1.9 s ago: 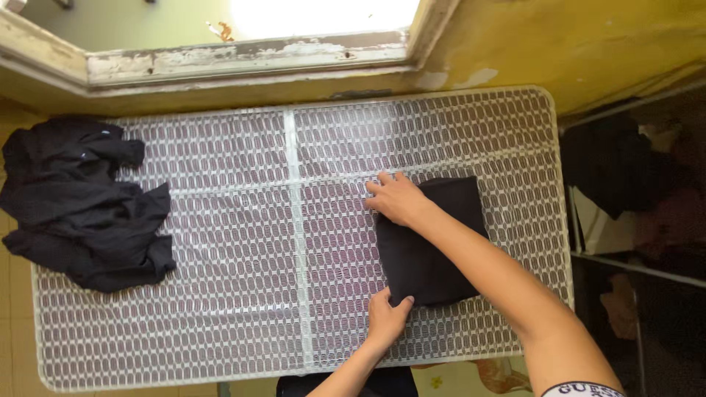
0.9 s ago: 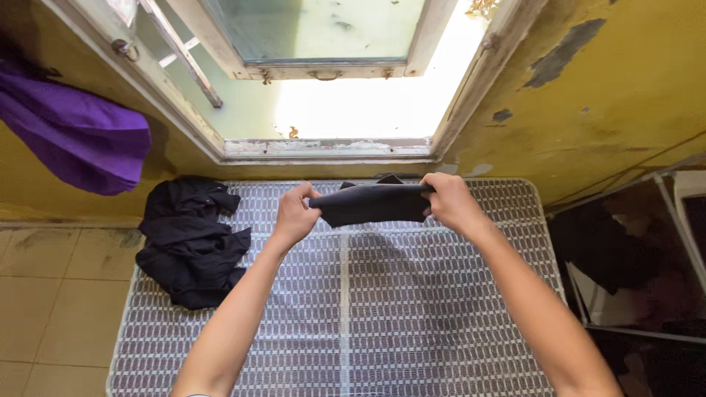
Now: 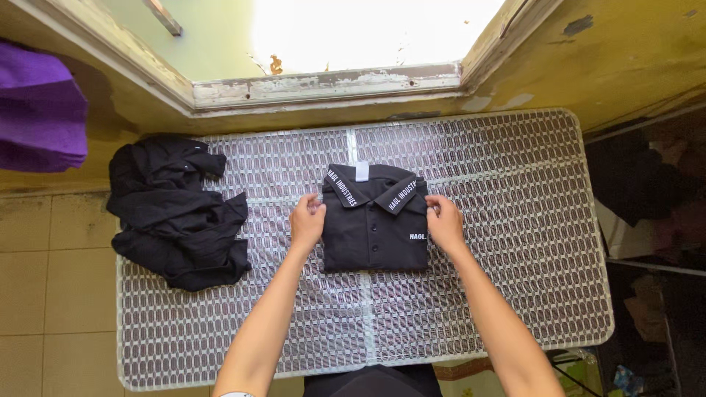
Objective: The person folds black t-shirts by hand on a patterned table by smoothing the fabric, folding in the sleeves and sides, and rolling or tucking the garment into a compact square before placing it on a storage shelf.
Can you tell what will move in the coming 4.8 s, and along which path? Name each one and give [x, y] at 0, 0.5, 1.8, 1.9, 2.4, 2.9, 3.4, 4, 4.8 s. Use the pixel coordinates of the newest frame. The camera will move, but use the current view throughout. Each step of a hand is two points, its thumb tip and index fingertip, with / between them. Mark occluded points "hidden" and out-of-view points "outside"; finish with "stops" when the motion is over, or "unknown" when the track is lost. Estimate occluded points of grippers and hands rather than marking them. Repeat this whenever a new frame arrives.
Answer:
left hand: [323, 206]/[316, 197] [417, 182]/[402, 180] [397, 193]/[400, 177] [398, 193]/[399, 176] [331, 191]/[344, 188] [323, 187]/[321, 179] [337, 203]/[332, 193] [335, 202]/[329, 197] [335, 196]/[335, 192]
right hand: [430, 209]/[428, 199] [425, 189]/[417, 176] [422, 197]/[424, 183] [424, 191]/[424, 182] [395, 191]/[386, 187] [353, 194]/[358, 188] [334, 186]/[343, 187] [340, 184]/[346, 177] [336, 182]/[345, 160]

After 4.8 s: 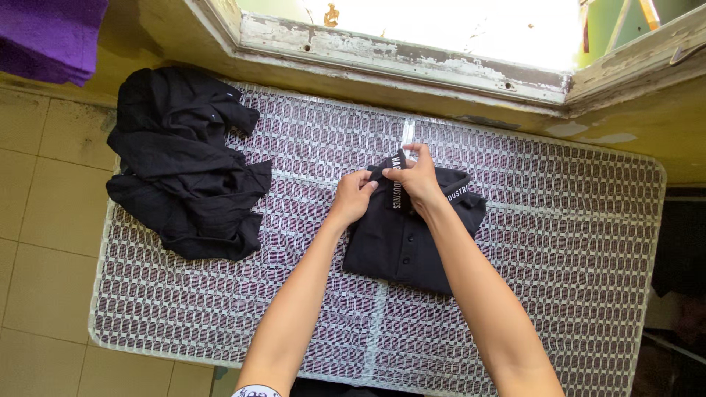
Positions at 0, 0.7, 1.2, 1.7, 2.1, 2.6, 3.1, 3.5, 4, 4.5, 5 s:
black polo shirt with lettered collar: [413, 226] [414, 223] [413, 223] [411, 222] [413, 217] [421, 217] [417, 209] [418, 211] stops
left hand: [375, 183]/[375, 176] [368, 220]/[355, 215] [361, 210]/[354, 202] [371, 173]/[362, 165] [379, 168]/[374, 161] [420, 172]/[418, 156] [465, 170]/[473, 165] [434, 185]/[437, 167] [389, 213]/[380, 185] [379, 183]/[376, 164] [405, 187]/[407, 176]
right hand: [385, 169]/[402, 146] [371, 172]/[370, 162] [371, 170]/[369, 160] [485, 201]/[492, 198] [468, 198]/[486, 175] [488, 182]/[486, 178] [491, 177]/[491, 185] [462, 224]/[467, 220] [442, 222]/[457, 203] [437, 195]/[439, 184] [431, 184]/[432, 180]

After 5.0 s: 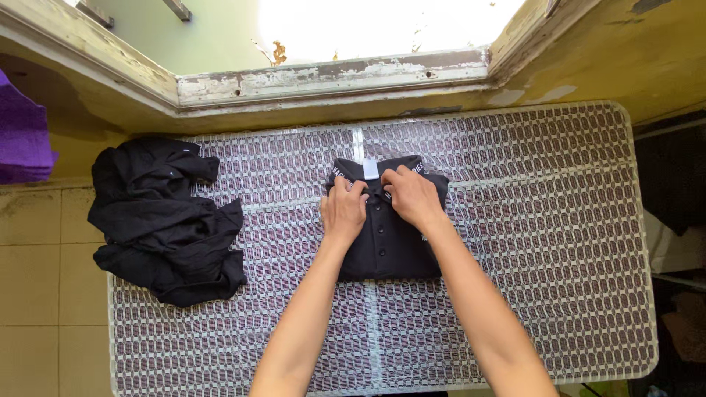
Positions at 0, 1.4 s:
left hand: [366, 197]/[364, 187] [353, 224]/[351, 205]
right hand: [386, 188]/[387, 184] [438, 214]/[441, 197]

